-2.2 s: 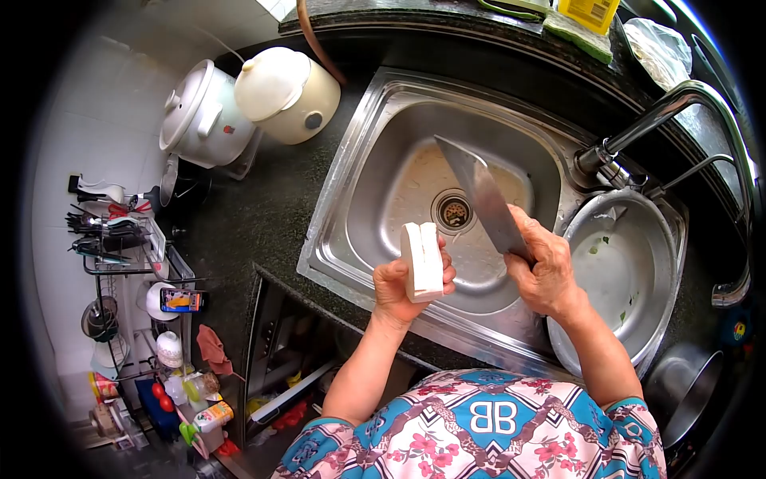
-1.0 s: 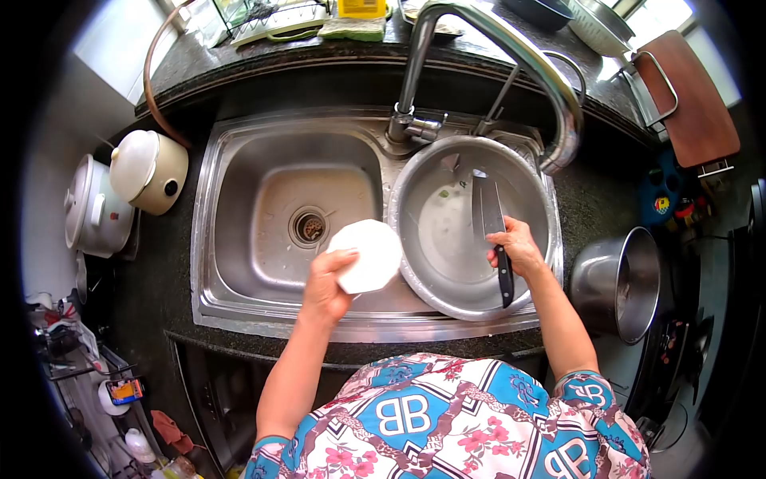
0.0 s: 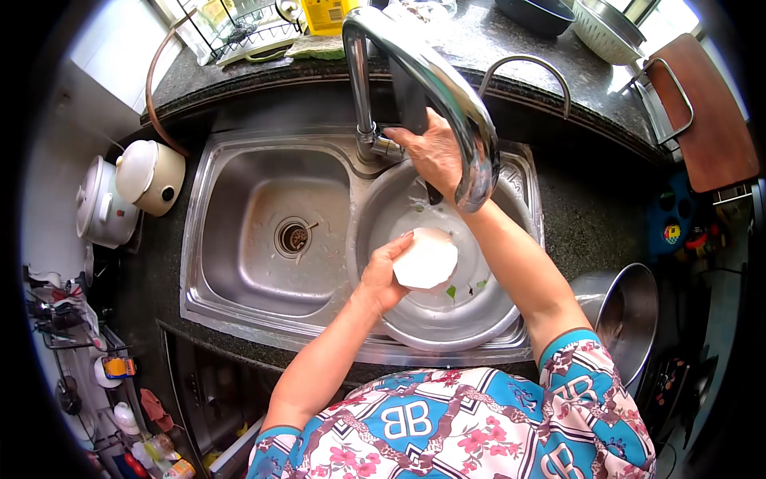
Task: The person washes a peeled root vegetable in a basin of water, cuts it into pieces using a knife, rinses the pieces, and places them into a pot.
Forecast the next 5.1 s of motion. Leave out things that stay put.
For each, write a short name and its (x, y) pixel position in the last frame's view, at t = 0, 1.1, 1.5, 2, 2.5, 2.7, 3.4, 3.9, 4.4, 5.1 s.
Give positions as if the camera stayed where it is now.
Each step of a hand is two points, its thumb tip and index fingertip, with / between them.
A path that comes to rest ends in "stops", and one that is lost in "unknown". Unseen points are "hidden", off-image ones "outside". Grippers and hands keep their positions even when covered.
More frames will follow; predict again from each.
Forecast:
cleaver with black handle: (413, 110) (462, 156) (419, 120) (428, 117) (469, 196) (425, 230) (168, 315) (159, 314) stops
peeled white root vegetable: (426, 259) (437, 223) (422, 248) (405, 256) (371, 253) (235, 263) (173, 316) (173, 314) (169, 315) (174, 323)
left hand: (411, 232)/(430, 233) (427, 215)/(434, 215) (424, 263)/(408, 230) (402, 269)/(388, 238) (373, 270)/(354, 239) (231, 269)/(224, 258) (169, 318)/(171, 316) (172, 317)/(171, 314) (168, 318)/(171, 319) (166, 319)/(158, 309)
right hand: (397, 131)/(415, 122) (461, 165)/(457, 158) (420, 143)/(422, 149) (418, 128)/(421, 136) (478, 215)/(478, 221) (443, 253)/(446, 259) (192, 312)/(187, 306) (179, 311)/(178, 307) (183, 310)/(179, 296) (174, 310)/(175, 301)

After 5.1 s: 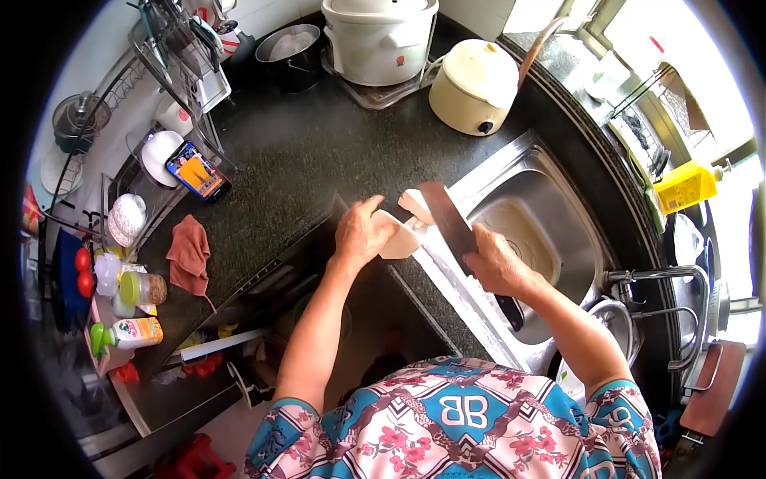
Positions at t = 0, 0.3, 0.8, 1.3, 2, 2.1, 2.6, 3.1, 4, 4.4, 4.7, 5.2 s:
cleaver with black handle: (455, 234) (446, 249) (432, 274) (423, 258) (471, 260) (478, 263) (423, 163) (419, 159) (419, 159) (429, 159) (455, 159) (439, 254)
peeled white root vegetable: (396, 237) (397, 249) (406, 259) (405, 260) (407, 253) (414, 247) (420, 238) (394, 226) (380, 215) (387, 217) (393, 218) (396, 244)
white root vegetable wedge: (415, 205) (415, 205) (415, 205) (415, 205) (415, 205) (415, 205) (415, 205) (412, 197) (401, 175) (390, 173) stops
left hand: (392, 225)/(382, 202) (393, 237)/(384, 233) (398, 248)/(393, 246) (398, 250)/(392, 248) (403, 259)/(384, 239) (419, 276)/(402, 224) (413, 260)/(429, 227) (403, 229)/(405, 207) (390, 211)/(385, 202) (408, 210)/(399, 203) (396, 242)/(377, 203) (404, 258)/(383, 239)
right hand: (471, 255)/(477, 247) (463, 277)/(472, 267) (459, 290)/(459, 280) (448, 280)/(447, 271) (482, 280)/(490, 272) (484, 280)/(494, 274) (447, 183)/(433, 164) (415, 204)/(420, 194) (399, 185)/(402, 173) (456, 189)/(451, 170) (467, 190)/(466, 165) (461, 283)/(465, 265)

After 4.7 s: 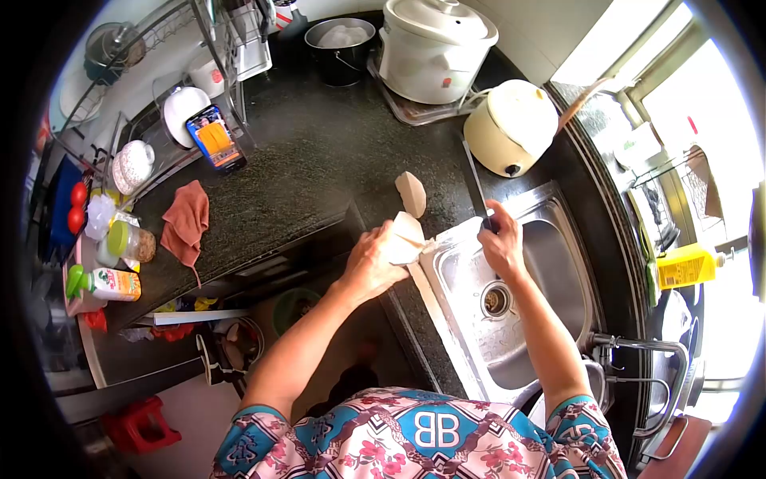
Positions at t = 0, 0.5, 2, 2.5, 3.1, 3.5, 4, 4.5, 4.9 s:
cleaver with black handle: (478, 195) (442, 285) (423, 279) (427, 292) (471, 283) (433, 254) (415, 237) (416, 240) (460, 187)
peeled white root vegetable: (405, 239) (401, 266) (400, 266) (402, 272) (409, 280) stops
left hand: (403, 264)/(394, 221) (407, 282)/(391, 259) (403, 283)/(389, 271) (408, 283)/(395, 269) (398, 241)/(404, 207) (403, 248)/(392, 231) (404, 245)/(392, 234) (401, 239)/(389, 224) (409, 229)/(413, 211)
right hand: (484, 229)/(488, 204) (459, 320)/(467, 303) (447, 307)/(445, 297) (450, 329)/(451, 314) (480, 309)/(493, 302) (465, 283)/(462, 271) (449, 266)/(446, 256) (443, 266)/(442, 255) (470, 218)/(470, 195)

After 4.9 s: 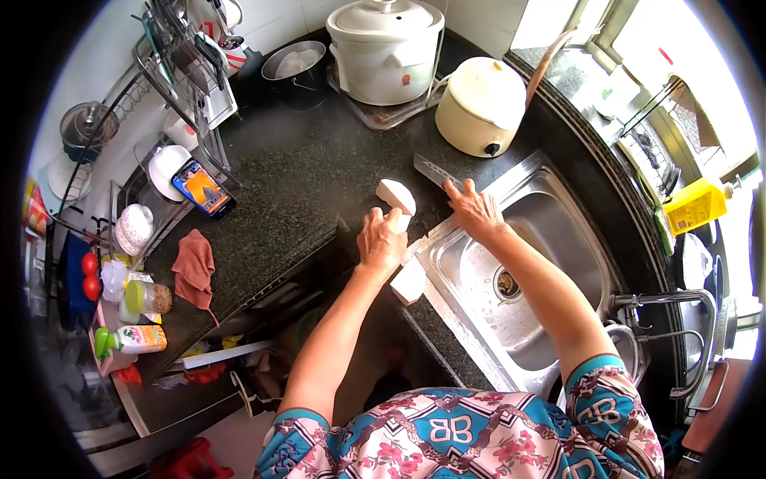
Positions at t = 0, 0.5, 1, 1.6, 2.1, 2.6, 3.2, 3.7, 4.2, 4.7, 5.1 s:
cleaver with black handle: (442, 178) (453, 196) stops
peeled white root vegetable: (409, 281) (409, 281) (412, 284) (508, 318) (575, 396) (603, 396) (602, 377) (608, 380) stops
white root vegetable wedge: (396, 195) (387, 192) (438, 275) (540, 302) (604, 400) (634, 342) (637, 352) (627, 400) (641, 370) (643, 339) (642, 368)
small white root vegetable chunk: (401, 220) (361, 280) (378, 304) (466, 331) (559, 396) (592, 401) (596, 378) (604, 384) (605, 380) (596, 388) (596, 389)
chrome faucet handle: hidden hidden hidden (630, 315) (630, 315) (634, 317) (646, 330) (653, 338) (653, 338) (641, 324) (633, 318)
left hand: (399, 232)/(398, 213) (354, 246)/(369, 253) (378, 272)/(390, 277) (483, 299)/(510, 301) (579, 375)/(591, 387) (608, 385)/(613, 384) (611, 362)/(612, 366) (619, 370)/(619, 375) (617, 364)/(622, 372) (611, 372)/(614, 372) (615, 375)/(615, 368)
right hand: (457, 208)/(452, 185) (390, 203)/(396, 186) (432, 287)/(426, 269) (524, 323)/(526, 302) (593, 398)/(599, 392) (636, 335)/(637, 322) (638, 350)/(643, 338) (637, 380)/(634, 378) (639, 372)/(645, 361) (640, 344)/(640, 338) (648, 357)/(651, 345)

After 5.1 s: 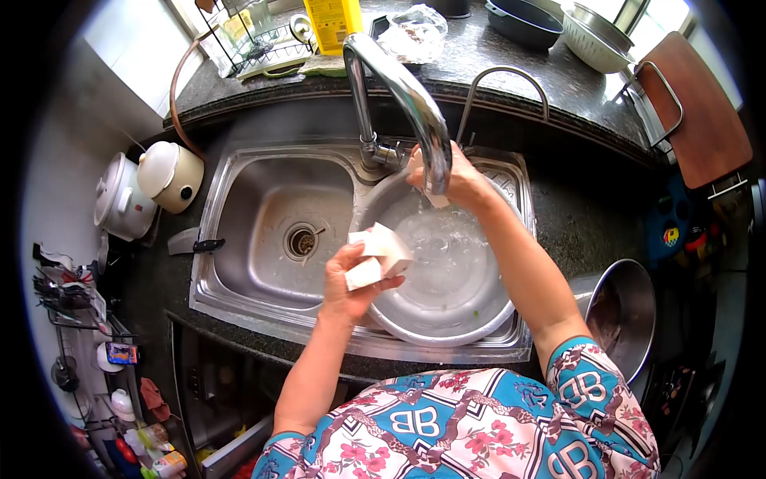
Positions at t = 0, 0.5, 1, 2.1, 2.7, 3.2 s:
peeled white root vegetable: (390, 248) (384, 249) (422, 277) (607, 348) stops
white root vegetable wedge: (431, 189) (461, 220) (620, 304) (621, 335) (615, 329) (612, 329)
small white root vegetable chunk: (364, 273) (336, 267) (375, 278) (589, 349) (582, 354) (582, 354)
left hand: (356, 243)/(376, 230) (329, 232)/(365, 223) (381, 241)/(417, 245) (604, 328)/(607, 317) (595, 327)/(595, 309) (526, 336)/(531, 301)
right hand: (407, 175)/(414, 157) (469, 237)/(460, 212) (619, 302)/(623, 297) (628, 326)/(628, 310) (625, 314)/(623, 311) (625, 312)/(631, 303)

